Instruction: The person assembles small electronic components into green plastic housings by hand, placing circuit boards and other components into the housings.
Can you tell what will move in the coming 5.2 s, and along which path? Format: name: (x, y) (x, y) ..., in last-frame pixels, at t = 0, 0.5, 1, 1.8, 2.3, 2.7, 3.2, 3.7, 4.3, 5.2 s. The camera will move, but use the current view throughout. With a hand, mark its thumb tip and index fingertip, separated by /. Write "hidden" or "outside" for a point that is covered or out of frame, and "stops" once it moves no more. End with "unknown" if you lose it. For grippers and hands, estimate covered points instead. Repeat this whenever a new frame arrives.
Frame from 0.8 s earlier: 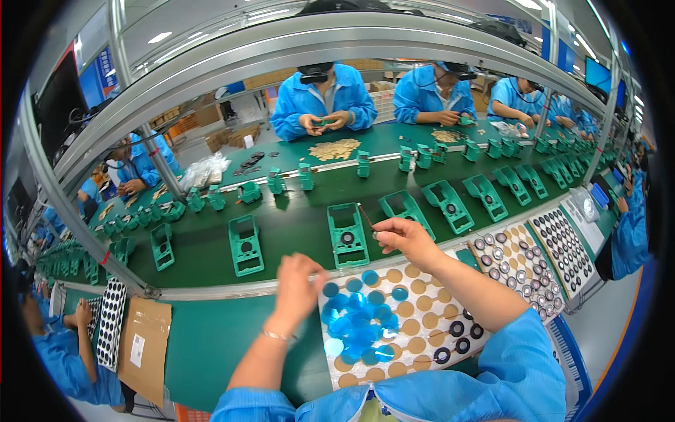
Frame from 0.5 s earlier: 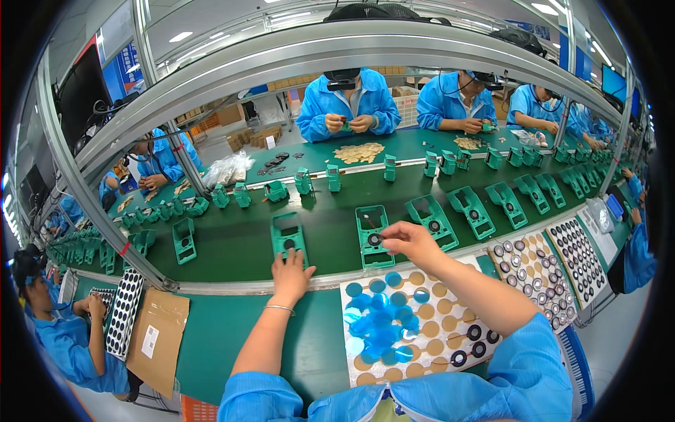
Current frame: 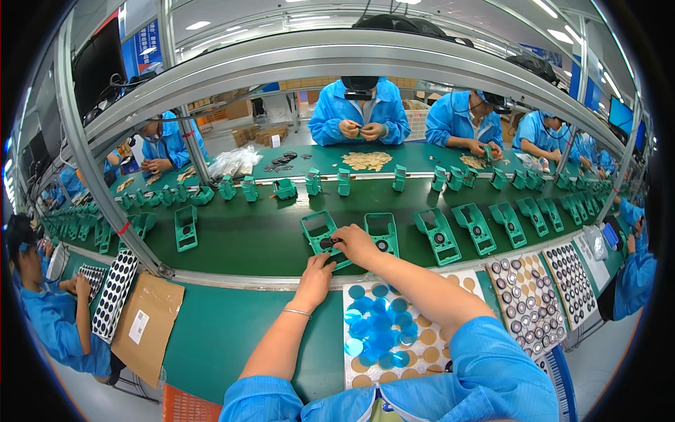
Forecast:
green plastic housing: (325, 238) (325, 240) (331, 239) (343, 243) (418, 267) stops
small round black speaker: (328, 243) (327, 247) hidden hidden (418, 269) stops
left hand: (328, 276)/(334, 263) (328, 276)/(336, 266) (331, 278)/(341, 267) (336, 259)/(340, 254) (449, 318)/(467, 302) (425, 326)/(430, 320) (398, 325)/(402, 316) (392, 363)/(395, 338) (371, 332)/(371, 322) (380, 357)/(383, 357)
right hand: (337, 246)/(333, 239) (332, 249)/(329, 244) (337, 251)/(333, 246) (411, 222)/(400, 218) (432, 210)/(421, 205) (423, 221)/(413, 217) (476, 300)/(468, 299) (447, 353)/(446, 344) (459, 355)/(461, 348) (473, 337)/(473, 334)

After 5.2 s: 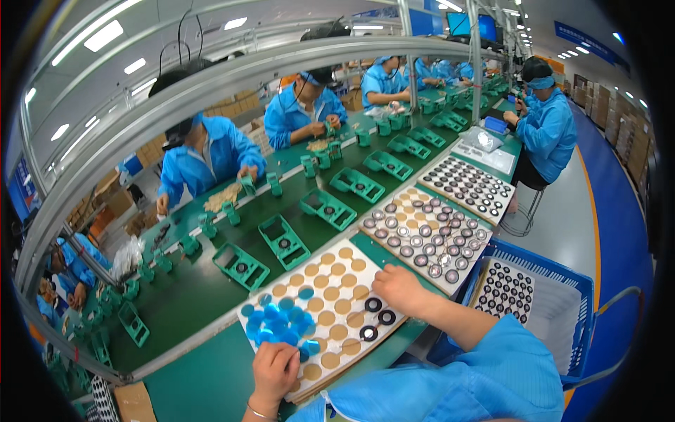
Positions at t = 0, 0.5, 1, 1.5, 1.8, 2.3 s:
small round black speaker: hidden hidden (370, 288) (322, 323) (293, 342) (299, 333)
left hand: (296, 354)/(294, 352) (298, 356)/(296, 351) (299, 356)/(295, 347) (282, 349)/(286, 336) (291, 348)/(293, 338) (291, 347)/(295, 338)
right hand: (381, 293)/(378, 290) (375, 294)/(373, 290) (360, 292)/(360, 289) (290, 351)/(286, 343) (301, 352)/(287, 338) (305, 343)/(287, 327)

